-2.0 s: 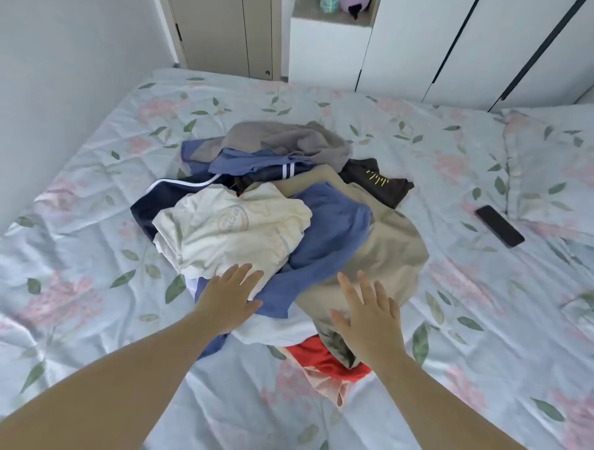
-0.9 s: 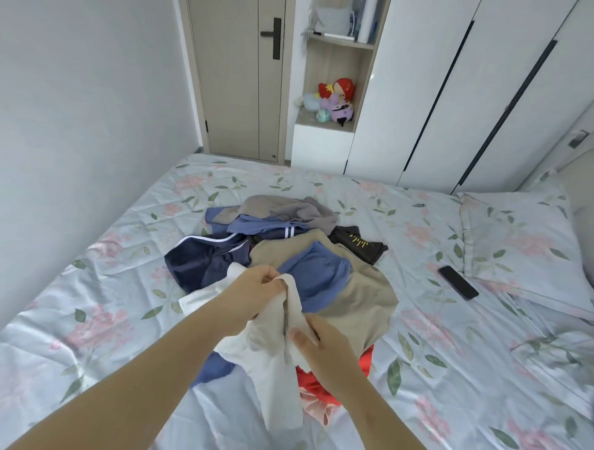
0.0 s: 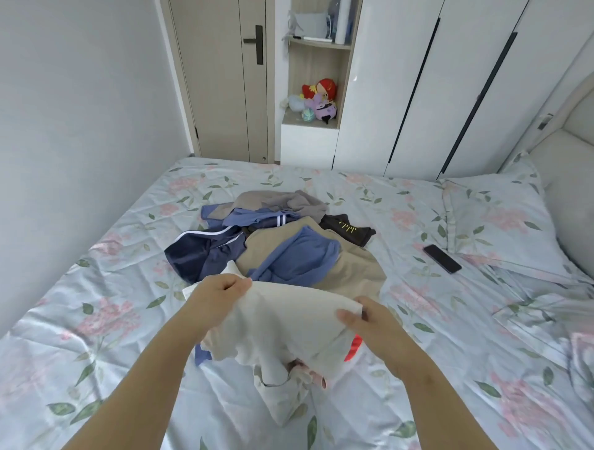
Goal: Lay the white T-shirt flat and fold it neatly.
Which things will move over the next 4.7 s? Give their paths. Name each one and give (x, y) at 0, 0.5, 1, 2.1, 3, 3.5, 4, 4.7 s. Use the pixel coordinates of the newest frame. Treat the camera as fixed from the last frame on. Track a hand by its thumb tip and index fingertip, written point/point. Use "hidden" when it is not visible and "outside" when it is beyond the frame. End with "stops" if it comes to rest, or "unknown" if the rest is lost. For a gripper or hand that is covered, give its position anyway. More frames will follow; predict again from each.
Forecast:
white T-shirt: (283, 329) (290, 361) (273, 343) (292, 359) (277, 314) (344, 436) outside outside
left hand: (247, 276)/(230, 298) (293, 316)/(293, 322) (257, 291)/(260, 285) (274, 258)/(280, 270) (245, 229)/(239, 242) (279, 263)/(276, 274) outside outside
right hand: (334, 310)/(341, 317) (296, 327)/(311, 325) (326, 312)/(336, 317) (335, 321)/(342, 327) (392, 273)/(376, 275) (505, 350)/(526, 401) outside outside

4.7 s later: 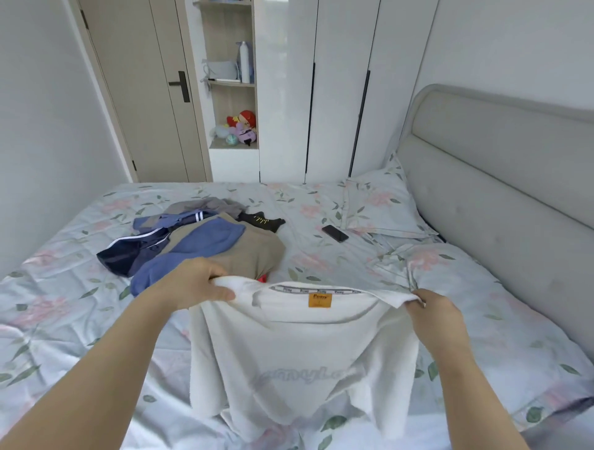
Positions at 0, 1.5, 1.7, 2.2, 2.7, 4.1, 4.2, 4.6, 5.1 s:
white T-shirt: (306, 362) (259, 303) (265, 302) (280, 271) (297, 311) (310, 321) stops
left hand: (232, 294)/(219, 293) (157, 176)/(171, 179) (197, 214)/(205, 217) (254, 216)/(253, 211) (290, 296)/(288, 284) (308, 322)/(300, 297) stops
right hand: (412, 303)/(406, 311) (367, 200)/(348, 195) (345, 229)/(331, 225) (315, 212)/(317, 213) (342, 291)/(347, 288) (373, 291)/(383, 300) (366, 286)/(376, 287) (338, 308)/(343, 294) (394, 315)/(407, 312)

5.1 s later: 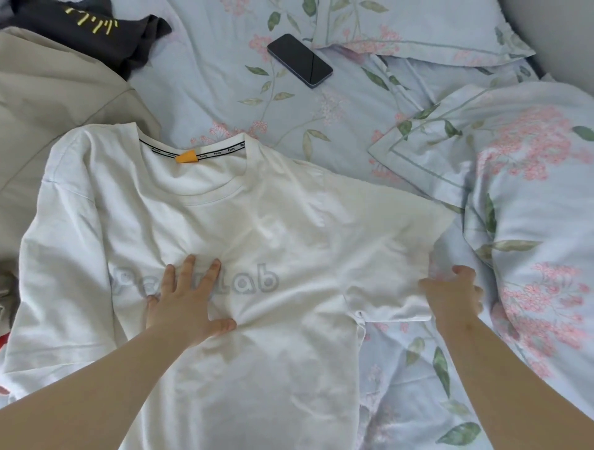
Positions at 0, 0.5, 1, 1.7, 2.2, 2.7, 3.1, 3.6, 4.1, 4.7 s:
white T-shirt: (241, 315) (236, 311) (208, 317) (169, 319) (160, 318) (176, 323) (178, 348) (187, 399) outside outside
left hand: (236, 318)/(215, 255) (237, 319)/(215, 255) (101, 290)/(57, 259) outside outside outside outside outside outside outside
right hand: (426, 284)/(451, 271) (391, 236)/(411, 211) (213, 295)/(224, 254) (209, 305)/(228, 252) (213, 307)/(231, 254) (213, 308)/(231, 253) (226, 352)/(240, 313) outside outside outside

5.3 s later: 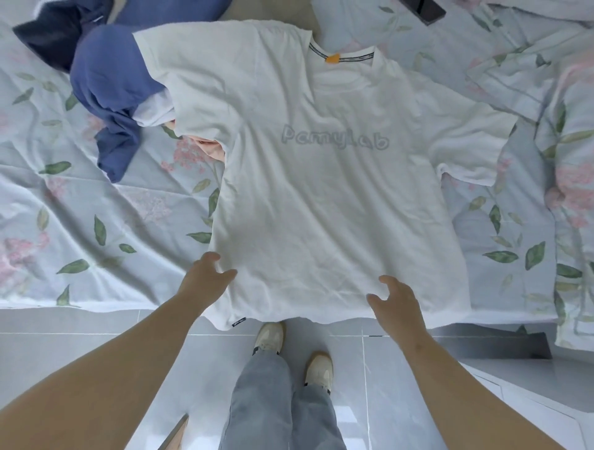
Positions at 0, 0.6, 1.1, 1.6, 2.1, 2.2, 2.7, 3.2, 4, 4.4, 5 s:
white T-shirt: (334, 190) (319, 165) (312, 149) (331, 152) (352, 179) (350, 181) (341, 178) (342, 173) (338, 169) (344, 158) (350, 148)
left hand: (234, 268)/(217, 253) (183, 91)/(166, 103) (186, 89)/(180, 98) (280, 80)/(277, 39) (325, 135)/(311, 114) (339, 138)/(323, 117) (356, 150)/(337, 128) (338, 116)/(329, 118) (365, 138)/(358, 114) (434, 124)/(408, 120) (394, 104)/(395, 104)
right hand: (371, 295)/(377, 275) (303, 180)/(315, 166) (287, 183)/(303, 168) (336, 149)/(348, 137) (442, 171)/(445, 175) (463, 170)/(466, 183) (478, 149)/(476, 154) (400, 113)/(399, 110) (438, 175)/(437, 170) (447, 185)/(456, 178) (431, 156)/(426, 137)

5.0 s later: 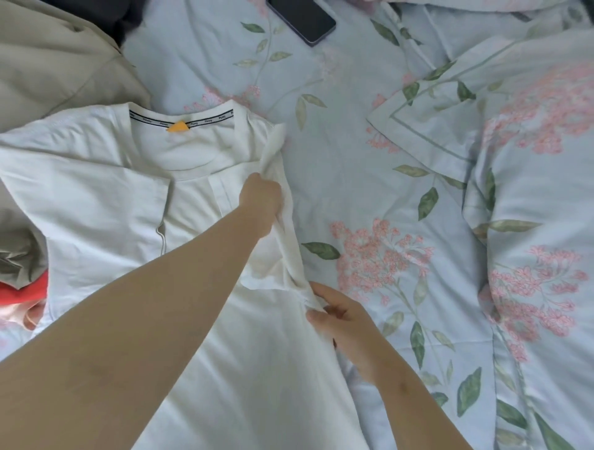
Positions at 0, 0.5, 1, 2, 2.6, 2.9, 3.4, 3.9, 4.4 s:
white T-shirt: (195, 297) (128, 306) (136, 299) (209, 245) (216, 210) (230, 214) (232, 236) (212, 270) (166, 307)
left hand: (268, 191)/(274, 183) (78, 170)/(90, 169) (45, 193)/(50, 207) (168, 114)/(183, 91) (171, 55)/(175, 48) (186, 82)/(160, 66) (176, 198)/(170, 194) (120, 321)/(116, 292) (72, 389)/(81, 402)
right hand: (303, 311)/(292, 283) (119, 357)/(89, 326) (181, 235)/(209, 218) (285, 132)/(268, 106) (277, 75)/(268, 78) (299, 94)/(320, 66) (287, 243)/(293, 248) (243, 363)/(250, 366) outside

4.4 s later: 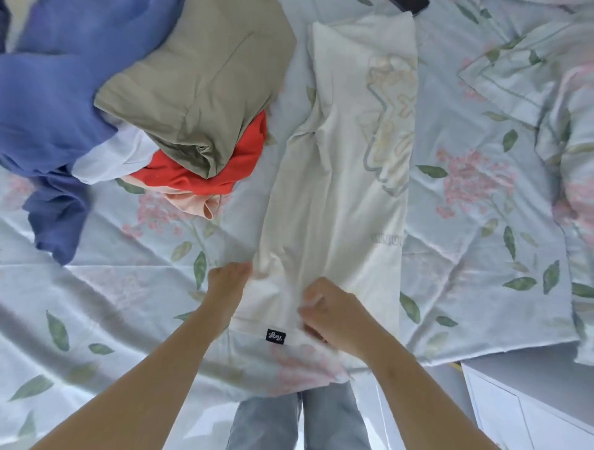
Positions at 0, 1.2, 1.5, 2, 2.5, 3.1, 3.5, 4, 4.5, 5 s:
white T-shirt: (339, 190) (344, 194) (342, 192) (349, 196) (348, 198) (347, 200) (343, 200) (347, 203) (387, 293) (413, 283)
left hand: (252, 259)/(254, 273) (316, 264)/(320, 257) (296, 253)/(301, 243) (282, 286)/(268, 301) (292, 235)/(281, 251) (290, 196)/(284, 198) (273, 262)/(269, 270) (275, 289)/(272, 297) (280, 393)/(286, 399) (308, 373)/(313, 383)
right hand: (301, 307)/(303, 305) (318, 344)/(356, 300) (399, 349)/(393, 321) (385, 334)/(401, 321) (398, 314)/(405, 316) (398, 308)/(402, 314) (401, 310)/(402, 314) (403, 306)/(405, 314) (483, 428)/(475, 430) (524, 410)/(513, 415)

